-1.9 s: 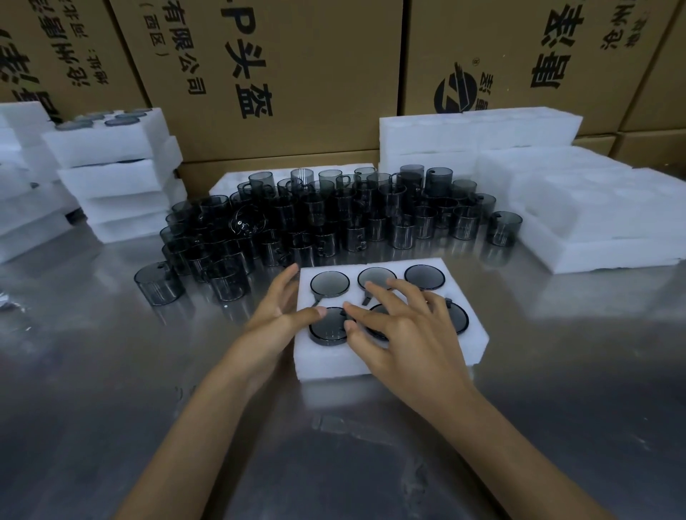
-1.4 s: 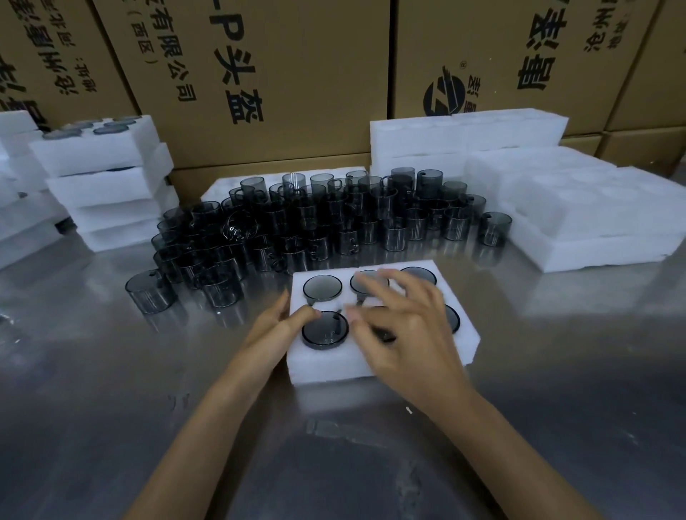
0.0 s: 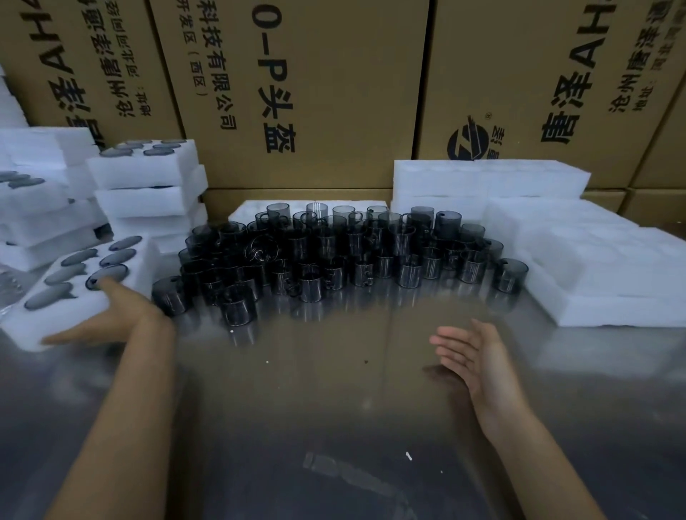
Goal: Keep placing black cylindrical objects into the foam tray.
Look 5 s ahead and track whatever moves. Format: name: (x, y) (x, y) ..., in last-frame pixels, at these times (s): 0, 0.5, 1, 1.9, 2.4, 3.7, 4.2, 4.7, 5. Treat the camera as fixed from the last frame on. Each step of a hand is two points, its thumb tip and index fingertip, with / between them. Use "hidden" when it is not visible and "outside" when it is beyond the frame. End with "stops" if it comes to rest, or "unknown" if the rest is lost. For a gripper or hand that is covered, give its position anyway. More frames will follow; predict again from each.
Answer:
white foam tray: hidden hidden (117, 281) (137, 279) stops
white foam tray: (616, 261) (616, 261) (616, 261) (616, 261) (616, 261) (404, 366) (413, 373) stops
smoky black glass mug: hidden hidden (90, 282) (107, 281) stops
smoky black glass mug: hidden hidden hidden hidden hidden (391, 239) (361, 243) (365, 247) (367, 278)
right hand: (469, 322)/(435, 332) (464, 322)/(432, 333) (463, 322)/(432, 333) (458, 336)/(436, 337) (541, 283)/(574, 251) (397, 242)/(394, 238) (366, 245)/(371, 244) (378, 253)/(384, 253) (395, 297)/(406, 297)

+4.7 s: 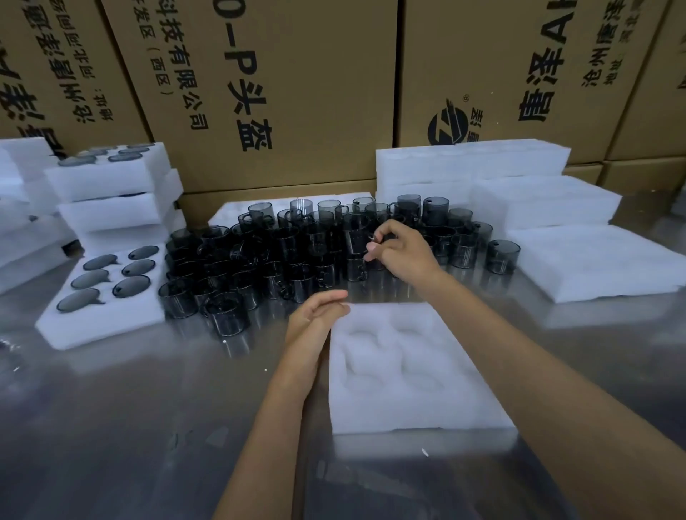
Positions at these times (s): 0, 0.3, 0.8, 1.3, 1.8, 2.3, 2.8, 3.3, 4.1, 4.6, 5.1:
smoky black glass mug: (357, 240) (366, 274) (372, 302) (367, 311) (367, 319) (367, 332) (367, 335) (377, 334) stops
smoky black glass mug: (227, 315) (227, 315) (227, 315) (227, 315) (227, 315) (227, 315) (227, 315) (224, 313) (369, 294) (386, 304) (404, 303)
left hand: (350, 310)/(351, 294) (375, 301)/(354, 249) (372, 320)/(363, 269) (368, 336)/(352, 281) (364, 331)/(355, 285) (350, 319)/(354, 292) (344, 329)/(356, 305) (241, 326)/(212, 309) (375, 325)/(363, 266) (390, 337)/(378, 273) (406, 331)/(392, 251)
right hand: (371, 246)/(377, 245) (395, 291)/(407, 289) (397, 315)/(399, 315) (389, 333)/(388, 338) (383, 335)/(374, 291) (393, 339)/(370, 314) (388, 347)/(366, 317) (410, 319)/(390, 308) (418, 303)/(409, 268) (413, 313)/(403, 283) (421, 315)/(426, 302)

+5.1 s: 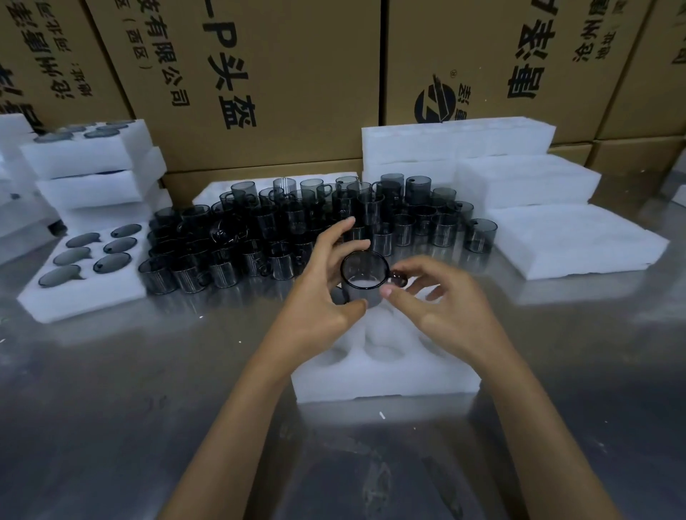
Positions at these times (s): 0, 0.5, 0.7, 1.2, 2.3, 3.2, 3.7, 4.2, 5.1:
white foam tray: (384, 345) (384, 345) (384, 345) (384, 345) (367, 341) stops
smoky black glass mug: (364, 276) (381, 282) (380, 284) (380, 292) (360, 300) hidden hidden hidden hidden
smoky black glass mug: hidden (262, 263) (262, 263) (262, 263) (261, 264) (387, 230) (391, 246) (418, 248) (419, 281)
left hand: (369, 303)/(355, 226) (372, 306)/(380, 250) (372, 308)/(380, 252) (376, 283)/(385, 260) (277, 272)/(274, 254) (403, 243)/(389, 245) (414, 258)/(367, 215) (414, 268)/(406, 220) (399, 268)/(414, 262)
right hand: (382, 288)/(387, 275) (400, 288)/(399, 294) (396, 289)/(398, 290) (397, 299)/(397, 282) (421, 279)/(411, 270) (430, 268)/(427, 248) (400, 279)/(414, 245) (413, 273)/(433, 243) (441, 262)/(441, 276)

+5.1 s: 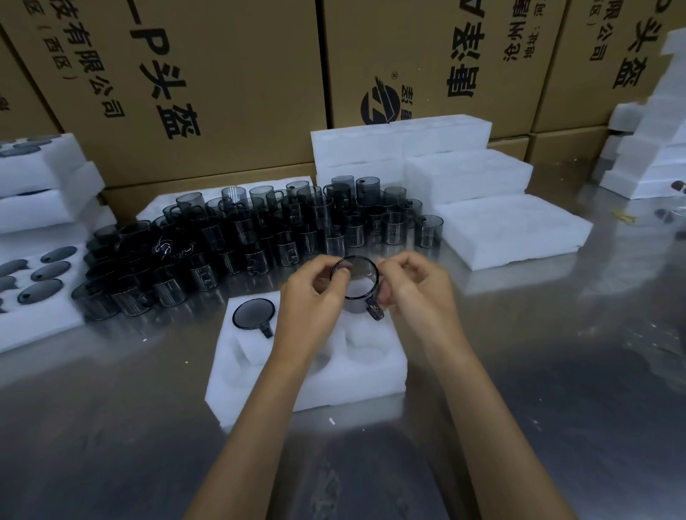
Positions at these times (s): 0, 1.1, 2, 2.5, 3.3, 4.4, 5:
smoky black glass mug: (357, 283) (359, 288) (356, 299) (355, 301) (340, 298) stops
smoky black glass mug: hidden hidden hidden hidden hidden (351, 267) (361, 321)
left hand: (341, 271)/(354, 265) (337, 262)/(347, 261) (336, 279)/(338, 272) (337, 284)/(345, 269) (341, 283)/(354, 272) (323, 259)/(334, 223) (347, 284)/(336, 287)
right hand: (380, 262)/(380, 276) (378, 261)/(375, 278) (374, 278)/(376, 282) (373, 285)/(376, 281) (387, 271)/(382, 269) (352, 297)/(365, 278) (359, 345)/(352, 293)

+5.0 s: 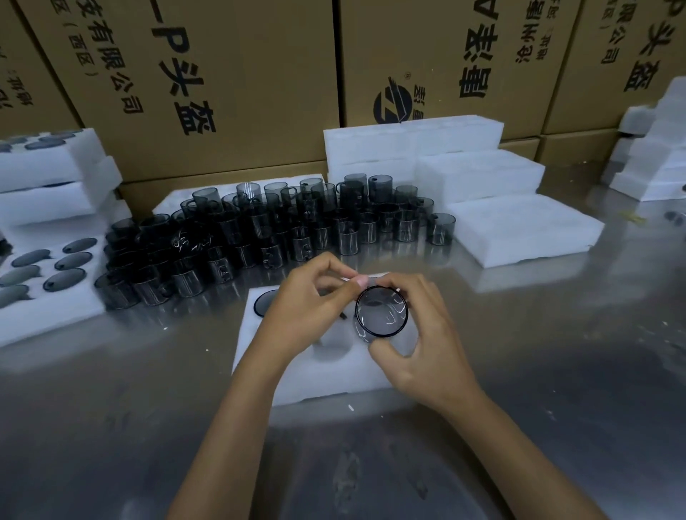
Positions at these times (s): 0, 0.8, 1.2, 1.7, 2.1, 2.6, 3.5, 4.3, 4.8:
smoky black glass mug: (381, 312) (383, 324) (385, 331) (384, 332) (364, 315) stops
smoky black glass mug: hidden hidden hidden hidden hidden (253, 219) (304, 264) (319, 315) (320, 320)
left hand: (367, 277)/(356, 279) (362, 295)/(351, 271) (367, 304)/(353, 272) (361, 303)/(357, 276) (315, 264)/(324, 250) (267, 225)/(263, 217) (340, 288)/(298, 247) (306, 303)/(305, 292) (308, 315)/(315, 298)
right hand: (379, 335)/(373, 285) (378, 320)/(372, 306) (378, 337)/(373, 315) (378, 333)/(367, 314) (382, 280)/(370, 288) (389, 261)/(378, 270) (310, 296)/(318, 238) (311, 321)/(311, 290) (319, 322)/(313, 299)

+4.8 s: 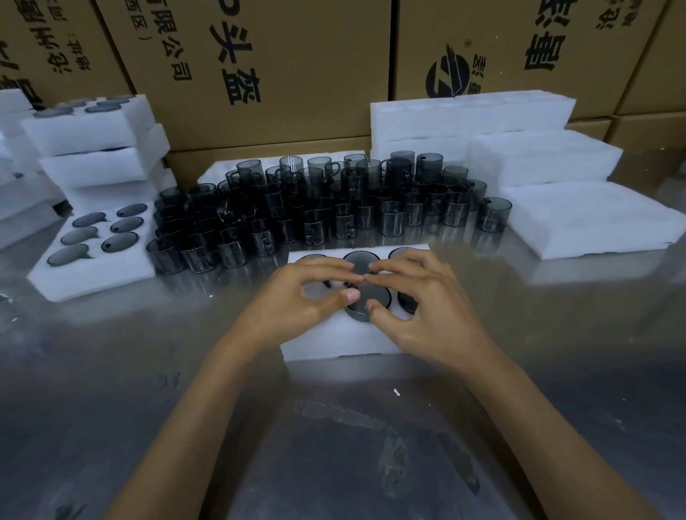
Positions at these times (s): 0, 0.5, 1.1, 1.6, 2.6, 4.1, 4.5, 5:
smoky black glass mug: hidden hidden hidden (271, 204) (395, 253) (309, 301) (310, 301) (317, 310)
left hand: (358, 294)/(364, 276) (361, 307)/(366, 286) (298, 227)/(305, 209) (280, 206)/(273, 200) (398, 280)/(369, 210) (307, 260)/(310, 267) (298, 269)/(308, 264) (334, 258)/(336, 235)
right hand: (369, 302)/(362, 277) (363, 307)/(361, 282) (424, 250)/(421, 221) (441, 246)/(445, 218) (384, 279)/(402, 224) (313, 319)/(330, 269) (308, 325)/(323, 272) (313, 329)/(312, 296)

